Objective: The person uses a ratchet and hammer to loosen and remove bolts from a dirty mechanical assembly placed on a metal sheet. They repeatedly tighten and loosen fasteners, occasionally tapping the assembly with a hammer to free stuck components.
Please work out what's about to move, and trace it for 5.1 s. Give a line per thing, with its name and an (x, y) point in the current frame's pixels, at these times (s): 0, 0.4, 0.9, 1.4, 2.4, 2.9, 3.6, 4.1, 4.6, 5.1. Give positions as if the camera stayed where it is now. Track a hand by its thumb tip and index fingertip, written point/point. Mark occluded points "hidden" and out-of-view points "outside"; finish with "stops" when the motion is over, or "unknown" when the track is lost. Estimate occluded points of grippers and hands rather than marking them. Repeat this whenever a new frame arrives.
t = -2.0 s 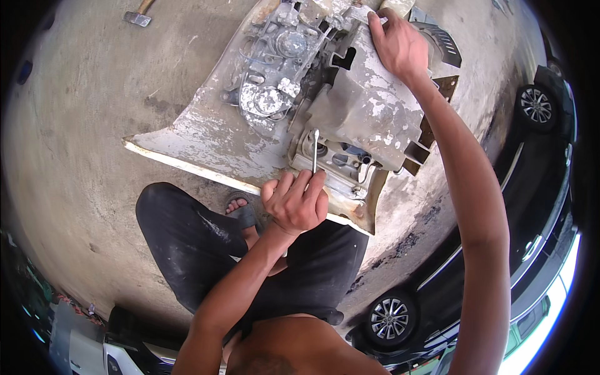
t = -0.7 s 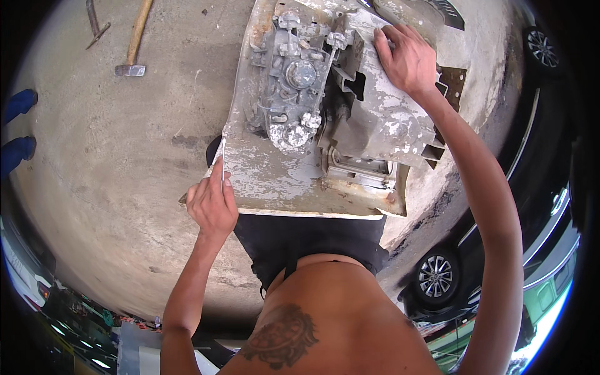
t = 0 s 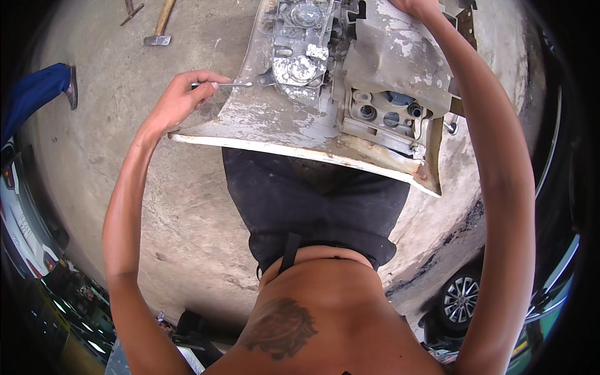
small silver combination wrench: (221, 84) (235, 70) (193, 97) hidden hidden (223, 121) (223, 121) (223, 121) (223, 121) hidden
ratchet with red and black handle: (454, 122) (454, 122) (454, 122) (481, 98) (278, 79) (222, 78) (234, 58) (252, 48) (232, 70) (226, 93)
steel socket with extension bar: hidden hidden hidden hidden outside (283, 43) (245, 86) (256, 87) (245, 90) hidden
left hand: (211, 90)/(223, 87) (227, 83)/(236, 80) (176, 107)/(175, 113) (225, 132)/(227, 128) (272, 97)/(245, 82) (208, 92)/(196, 84) (211, 51)/(219, 45) (246, 35)/(247, 28) (214, 62)/(210, 56) (203, 106)/(201, 93)
right hand: outside outside (514, 88)/(507, 92) (465, 122)/(469, 114) (398, 17)/(363, 46) (264, 105)/(258, 75) (267, 99)/(284, 75) (262, 87)/(285, 89) (269, 106)/(282, 80) (261, 99)/(263, 83)

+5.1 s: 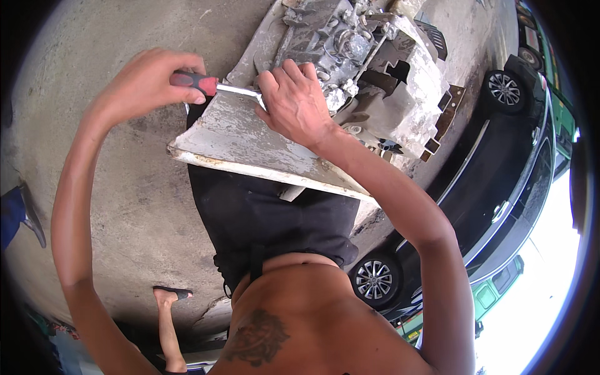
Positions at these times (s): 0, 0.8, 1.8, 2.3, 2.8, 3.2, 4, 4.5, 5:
ratchet with red and black handle: (223, 88) (236, 44) (187, 91) (239, 36) (224, 37) (197, 107) (236, 57) (240, 50) (262, 56)
left hand: (200, 102)/(191, 79) (223, 24)/(231, 2) (149, 99)/(152, 84) (233, 2)/outside outside (158, 114)/(147, 107) (251, 99)/(273, 78) (263, 105)/(259, 90) (260, 107)/(264, 97)
right hand: (258, 105)/(272, 90) (245, 108)/(281, 90) (238, 98)/(240, 86) (248, 94)/(264, 74) (246, 108)/(269, 92) (256, 110)/(260, 95) (277, 110)/(288, 83) (273, 94)/(261, 66) (299, 133)/(272, 97)

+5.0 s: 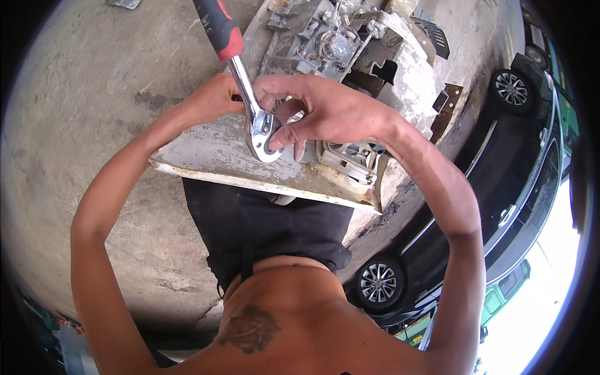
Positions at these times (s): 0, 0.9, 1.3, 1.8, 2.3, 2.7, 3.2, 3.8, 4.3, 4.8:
ratchet with red and black handle: (235, 66) (429, 97) (433, 104) stops
steel socket with extension bar: (292, 115) (429, 138) (361, 115) (255, 96) (249, 97) (251, 97) (254, 96) (258, 95) (267, 92) (259, 97)
left hand: (249, 112)/(254, 102) (259, 108)/(254, 94) (248, 106)/(250, 94) (250, 107)/(254, 95) (245, 104)/(252, 95) (246, 103)/(249, 94) (246, 96)/(252, 84) (257, 101)/(263, 84) (261, 97)/(261, 88) (252, 97)/(260, 97)
right hand: (273, 142)/(248, 106) (413, 139)/(426, 122) (413, 136)/(437, 123) (257, 108)/(271, 109) (263, 115)/(266, 115) (264, 117)/(267, 115) (265, 116)/(268, 107) (261, 108)/(273, 106) (262, 102)/(276, 99) (272, 101)/(274, 96)

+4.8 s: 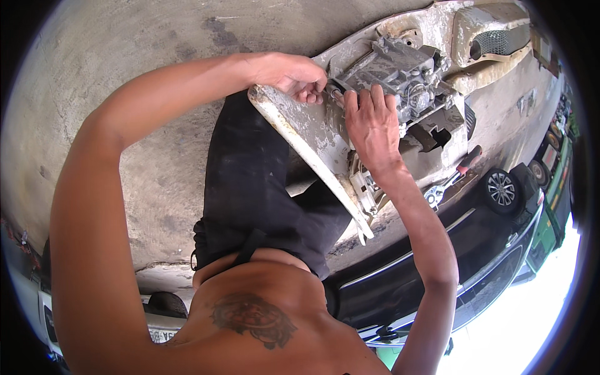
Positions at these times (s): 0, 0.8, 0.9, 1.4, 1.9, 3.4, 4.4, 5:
steel socket with extension bar: (339, 97) (337, 94) (341, 92) (337, 88) (335, 89) (344, 97) (368, 172) (366, 172)
left hand: (322, 92)/(327, 96) (321, 86)/(327, 92) (320, 86)/(326, 91) (319, 86)/(324, 88) (320, 86)/(322, 89) (322, 86)/(326, 88) (312, 69)/(299, 67) (482, 76)/(485, 68)
right hand: (348, 108)/(353, 105) (335, 111)/(342, 108) (333, 109)/(342, 109) (346, 111)/(347, 108) (341, 115)/(342, 111) (352, 114)/(356, 108) (370, 181)/(370, 174) (372, 183)/(370, 177)

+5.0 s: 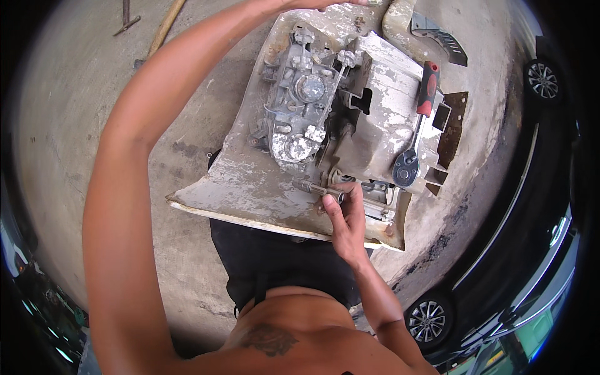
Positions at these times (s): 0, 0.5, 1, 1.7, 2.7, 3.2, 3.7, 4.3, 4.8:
small silver combination wrench: hidden hidden (211, 159) (243, 61) (256, 69) (257, 71) (258, 71) (258, 79) (260, 78)
steel socket with extension bar: (317, 190) (404, 145) (433, 127) (431, 141) (432, 146) stops
left hand: outside (212, 161)/(207, 156) (212, 161)/(204, 159) (234, 51)/(234, 53) (246, 66)/(243, 61) (246, 68)/(246, 67) (249, 69)/(244, 72) (252, 83)/(244, 91) (252, 81)/(246, 89)
right hand: (325, 197)/(330, 190) (404, 177)/(412, 165) (430, 136)/(434, 144) (445, 138)/(446, 132) (442, 142)/(443, 137) (442, 143)/(441, 139) stops

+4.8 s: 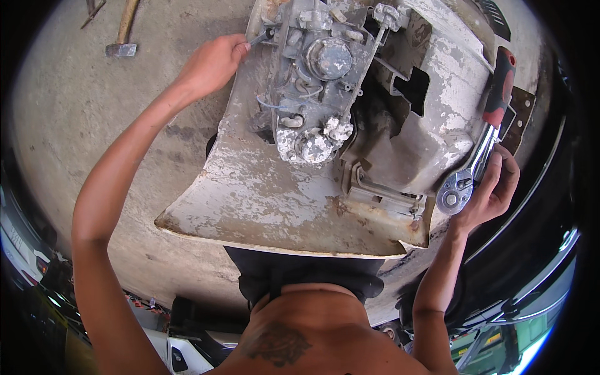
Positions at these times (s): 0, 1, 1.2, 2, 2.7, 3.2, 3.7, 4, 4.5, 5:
small silver combination wrench: (256, 40) (251, 29) (251, 30) (258, 38) (253, 25) (251, 33) (250, 26) (250, 20) (249, 24) (246, 34)
left hand: (246, 45)/(239, 55) (236, 27)/(236, 17) (238, 29)/(239, 21) (250, 39)/(243, 41) (236, 21)/(226, 21) (245, 34)/(233, 46) (238, 23)/(225, 30) (241, 15)/(233, 19) (242, 13)/(231, 12) (239, 34)/(234, 30)

